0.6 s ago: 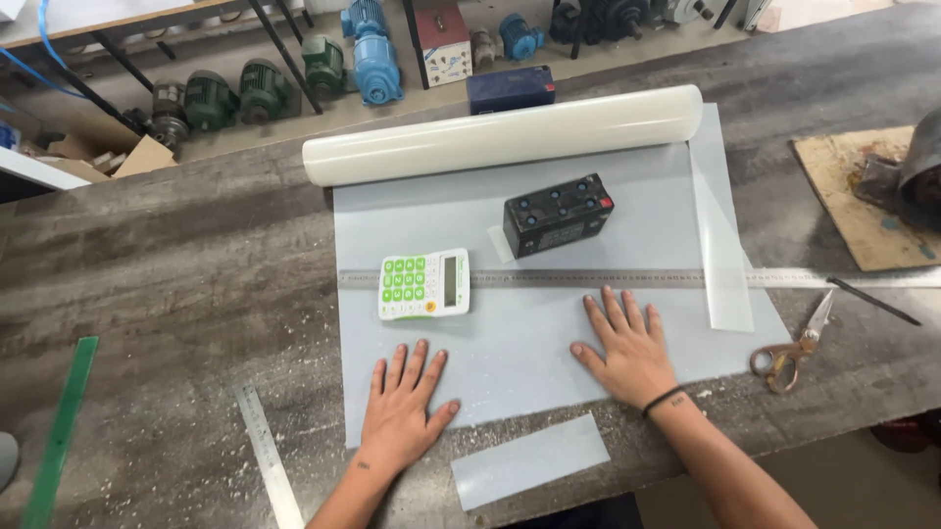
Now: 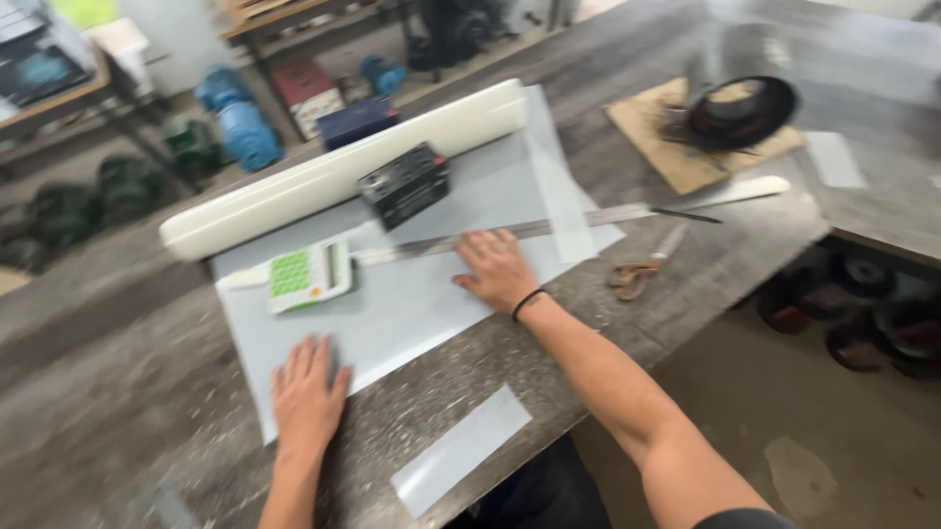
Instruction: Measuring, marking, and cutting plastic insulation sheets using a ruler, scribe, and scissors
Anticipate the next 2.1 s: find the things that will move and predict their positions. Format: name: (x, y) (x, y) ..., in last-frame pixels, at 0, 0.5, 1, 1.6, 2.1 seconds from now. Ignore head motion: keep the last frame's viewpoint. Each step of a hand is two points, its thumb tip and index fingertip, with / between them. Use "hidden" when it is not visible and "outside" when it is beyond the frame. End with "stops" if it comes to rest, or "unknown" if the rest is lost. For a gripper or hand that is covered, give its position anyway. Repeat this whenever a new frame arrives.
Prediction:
thin dark metal scribe: (685, 215) (682, 201) (702, 206) (423, 462) outside
short translucent plastic strip: (460, 450) (460, 450) (460, 450) (431, 448) outside
short steel ruler: (175, 508) (175, 508) (175, 508) outside outside
right hand: (450, 281)/(455, 245) (654, 222)/(654, 200) (701, 210)/(705, 207) (445, 441)/(445, 421) (286, 476)/(292, 486)

